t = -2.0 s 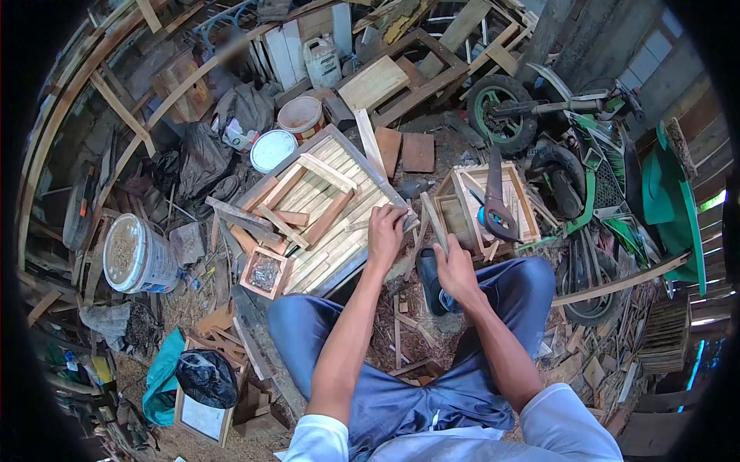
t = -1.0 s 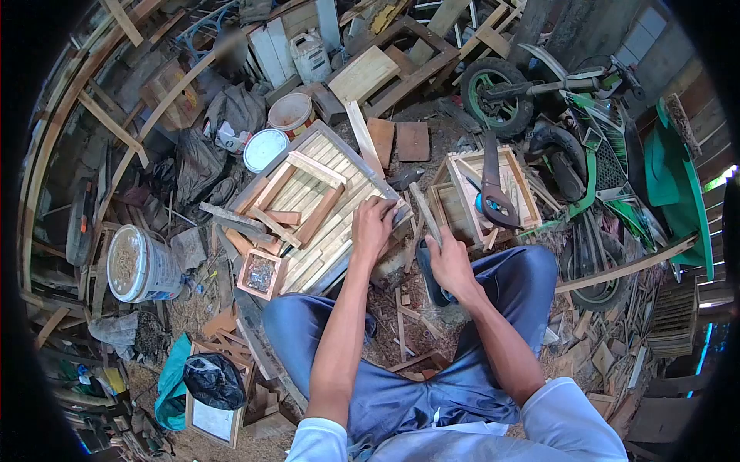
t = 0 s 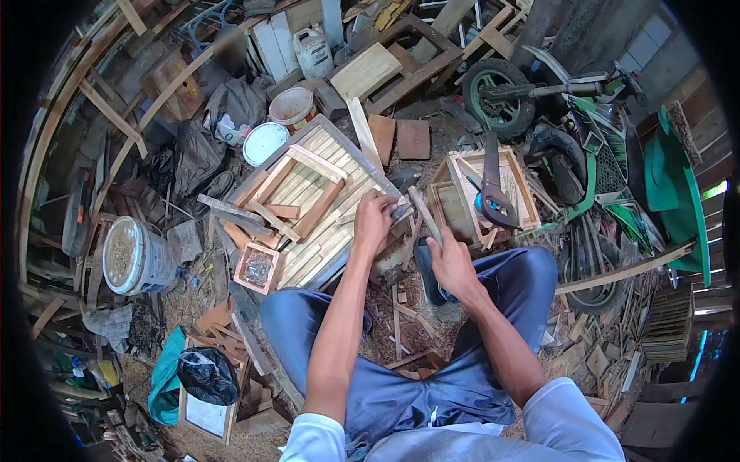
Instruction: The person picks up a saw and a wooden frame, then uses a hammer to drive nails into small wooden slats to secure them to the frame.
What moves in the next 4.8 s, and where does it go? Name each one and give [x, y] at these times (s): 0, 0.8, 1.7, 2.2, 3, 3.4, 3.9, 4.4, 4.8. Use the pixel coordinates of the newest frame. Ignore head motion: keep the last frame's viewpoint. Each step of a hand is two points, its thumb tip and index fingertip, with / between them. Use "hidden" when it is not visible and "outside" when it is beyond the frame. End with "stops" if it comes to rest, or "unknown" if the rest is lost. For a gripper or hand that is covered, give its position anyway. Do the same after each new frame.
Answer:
wooden-handled hammer: [423, 213] [423, 215] [421, 213] [423, 203] [430, 196] [430, 202] [420, 201] stops
right hand: [431, 239]/[441, 241] [431, 242]/[440, 243] [430, 240]/[441, 238] [430, 235]/[439, 233] [434, 226]/[443, 228] [434, 229]/[442, 232] [427, 226]/[437, 227] [431, 226]/[442, 226] [431, 224]/[442, 222]

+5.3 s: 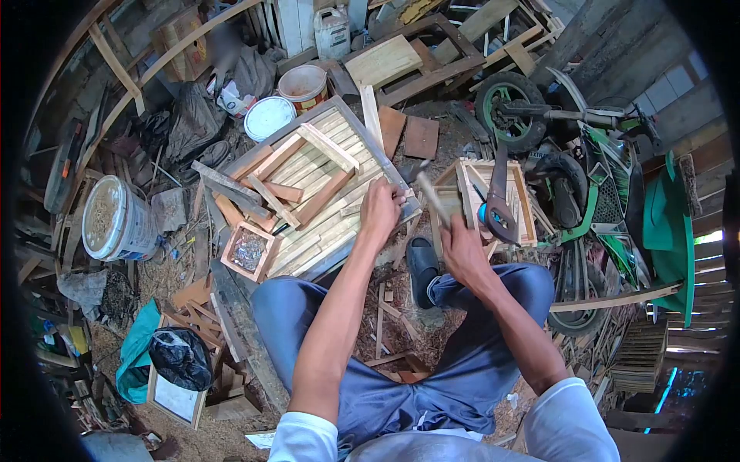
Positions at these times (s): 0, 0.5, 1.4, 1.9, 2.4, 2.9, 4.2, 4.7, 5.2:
wooden-handled hammer: [434, 199] [438, 194] [438, 197] [429, 170] [359, 179] [330, 186] [425, 185] [436, 208] [429, 208]
thin wooden slat: [376, 203] [376, 204] [376, 203] [363, 203] [316, 229] [308, 233] [373, 212] [379, 203] [376, 206]
left hand: [397, 199]/[398, 195] [400, 199]/[398, 193] [400, 200]/[399, 191] [390, 198]/[393, 189] [334, 226]/[341, 205] [325, 235]/[324, 221] [389, 208]/[387, 198] [402, 199]/[400, 191] [402, 200]/[397, 192]
right hand: [442, 233]/[452, 228] [445, 226]/[454, 224] [444, 226]/[453, 227] [419, 204]/[420, 201] [350, 223]/[356, 219] [336, 231]/[340, 223] [424, 213]/[429, 210] [441, 235]/[446, 235] [436, 235]/[445, 235]

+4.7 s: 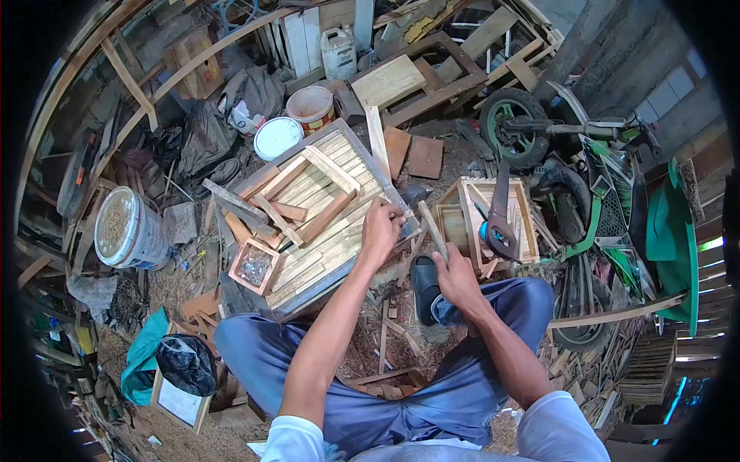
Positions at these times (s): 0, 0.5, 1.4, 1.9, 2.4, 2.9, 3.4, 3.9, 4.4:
wooden-handled hammer: [432, 228] [426, 228] [425, 228] [424, 226] [426, 218] [427, 217] [427, 194] [370, 200] [369, 197]
thin wooden slat: [379, 223] [377, 225] [378, 223] [378, 223] [378, 223] [377, 223] [378, 220] [345, 233] [338, 228]
left hand: [401, 219]/[400, 211] [402, 220]/[397, 212] [401, 220]/[397, 213] [401, 219]/[397, 212] [399, 221]/[394, 215] [399, 219]/[396, 211] [396, 220]/[398, 208] [333, 233]/[332, 220] [313, 235]/[307, 225]
right hand: [437, 254]/[442, 253] [432, 253]/[442, 254] [434, 255]/[445, 253] [434, 254]/[444, 251] [434, 249]/[445, 249] [435, 249]/[446, 247] [426, 221]/[426, 219] [365, 229]/[367, 232] [359, 216]/[362, 218]

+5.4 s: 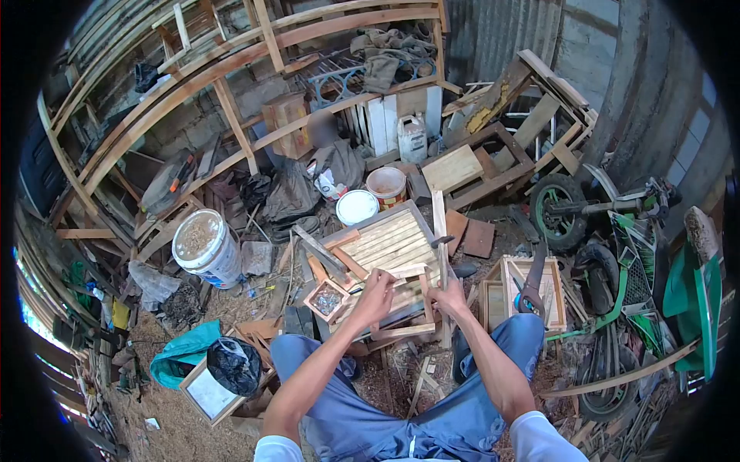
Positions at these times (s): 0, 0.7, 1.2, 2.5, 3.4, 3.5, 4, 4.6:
left hand: [392, 291]/[391, 280] [412, 286]/[413, 278] [365, 289]/[363, 283] [368, 286]/[366, 291] [369, 285]/[365, 290] [369, 285]/[366, 289] [372, 289]/[367, 288] [372, 290]/[366, 286]

